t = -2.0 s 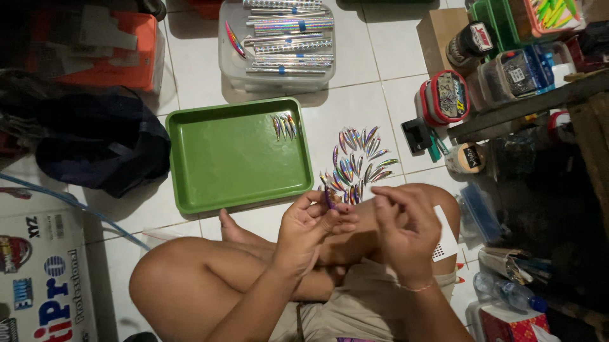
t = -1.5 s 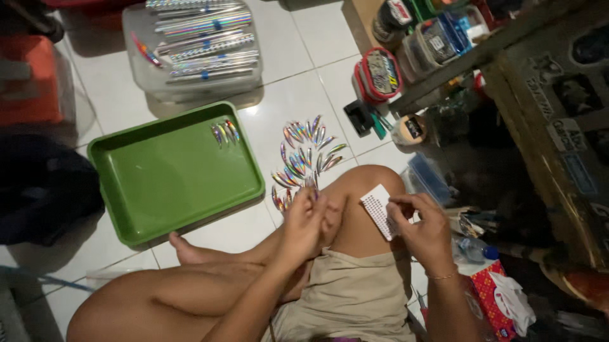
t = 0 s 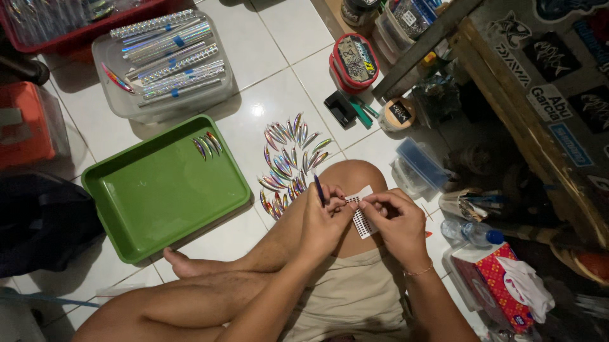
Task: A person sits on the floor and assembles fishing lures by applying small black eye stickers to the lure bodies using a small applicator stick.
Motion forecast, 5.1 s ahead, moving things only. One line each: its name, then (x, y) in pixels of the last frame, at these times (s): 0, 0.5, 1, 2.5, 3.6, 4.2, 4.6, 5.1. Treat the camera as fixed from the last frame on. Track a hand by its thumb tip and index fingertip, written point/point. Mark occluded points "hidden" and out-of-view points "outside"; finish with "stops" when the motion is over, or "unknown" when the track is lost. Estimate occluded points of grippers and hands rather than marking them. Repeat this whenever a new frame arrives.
purple and yellow fishing lure: (319, 189) (254, 195) (198, 208) (227, 211) (240, 214) (234, 218) (240, 215) (247, 213)
left hand: (356, 202)/(332, 196) (255, 200)/(268, 196) (193, 220)/(210, 212) (218, 222)/(237, 210) (236, 223)/(239, 210) (234, 228)/(238, 211) (245, 230)/(246, 210) (242, 227)/(251, 210)
right hand: (361, 204)/(365, 198) (316, 203)/(316, 195) (218, 215)/(217, 209) (240, 210)/(236, 206) (219, 216)/(220, 210) (219, 218)/(216, 210) (223, 221)/(215, 217) (238, 212)/(229, 206)

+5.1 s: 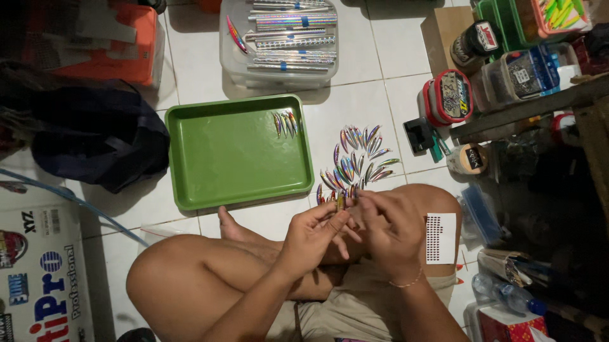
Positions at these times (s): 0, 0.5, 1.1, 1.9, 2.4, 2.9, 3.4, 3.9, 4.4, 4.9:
purple and yellow fishing lure: (341, 201) (350, 208) (298, 170) (272, 121) stops
purple and yellow fishing lure: (336, 154) (336, 154) (336, 154) (336, 154) (340, 142) (368, 181) (349, 197) (353, 200) (362, 203) (365, 209)
left hand: (344, 213)/(353, 200) (352, 225)/(362, 223) (299, 166)/(296, 161) (299, 123)/(293, 126) (339, 149)/(331, 145) (368, 184)/(374, 181) (362, 209)/(358, 199) (362, 213)/(358, 205) (365, 222)/(360, 209) (366, 224)/(365, 210)
right hand: (363, 198)/(360, 190) (349, 183)/(347, 186) (442, 204)/(436, 199) (487, 217)/(489, 212) (492, 221)/(495, 214) (413, 197)/(416, 191) (381, 203)/(385, 197) (383, 199)/(386, 194) (370, 209)/(373, 199) (373, 213)/(376, 202)

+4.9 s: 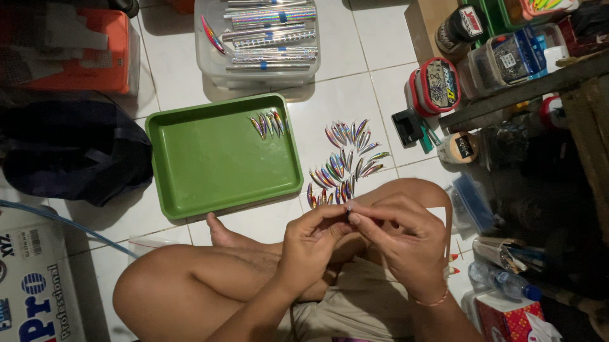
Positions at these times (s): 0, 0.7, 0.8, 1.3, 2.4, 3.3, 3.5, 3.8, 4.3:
purple and yellow fishing lure: (346, 212) (345, 204) (343, 203) (408, 196) (407, 214) (338, 198) (334, 198) (340, 205) (340, 201)
left hand: (350, 227)/(348, 212) (353, 224)/(353, 209) (356, 213)/(355, 202) (430, 212)/(412, 203) (432, 223)/(412, 225) (338, 212)/(339, 199) (336, 212)/(338, 200) (340, 219)/(340, 202) (342, 215)/(342, 203)
right hand: (353, 217)/(355, 205) (400, 209)/(398, 206) (428, 198)/(426, 196) (441, 226)/(448, 218) (450, 227)/(454, 225) (365, 207)/(364, 200) (358, 202)/(361, 196) (357, 201)/(360, 198) (362, 199)/(363, 197)

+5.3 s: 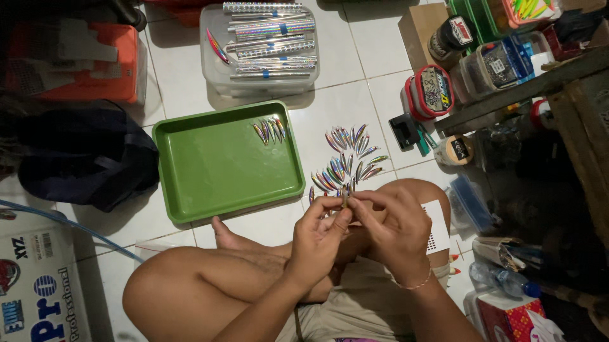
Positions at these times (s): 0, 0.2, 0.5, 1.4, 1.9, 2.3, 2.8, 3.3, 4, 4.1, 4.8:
purple and yellow fishing lure: (344, 199) (343, 199) (335, 192) (251, 133) stops
pink holographic fishing lure: (332, 142) (332, 142) (332, 142) (332, 142) (329, 138) (316, 129) (362, 191) (364, 198) (362, 193) (363, 194) (372, 199)
left hand: (348, 215)/(346, 207) (347, 215)/(346, 207) (336, 202)/(334, 192) (253, 133)/(248, 138) (333, 137)/(321, 142) (319, 134)/(318, 139) (367, 202)/(366, 193) (373, 211)/(371, 197) (370, 208)/(379, 192) (371, 208)/(382, 193) (375, 214)/(388, 199)
right hand: (353, 202)/(355, 192) (353, 204)/(352, 192) (389, 200)/(380, 195) (329, 225)/(321, 229) (358, 213)/(359, 204) (364, 210)/(363, 199) (385, 216)/(388, 200) (388, 220)/(391, 201) (400, 210)/(406, 202) stops

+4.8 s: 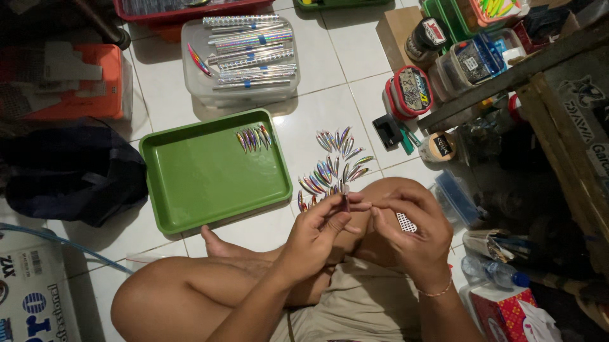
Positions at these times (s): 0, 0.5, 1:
right hand: (377, 208)/(378, 203) (373, 205)/(380, 203) (353, 205)/(360, 199)

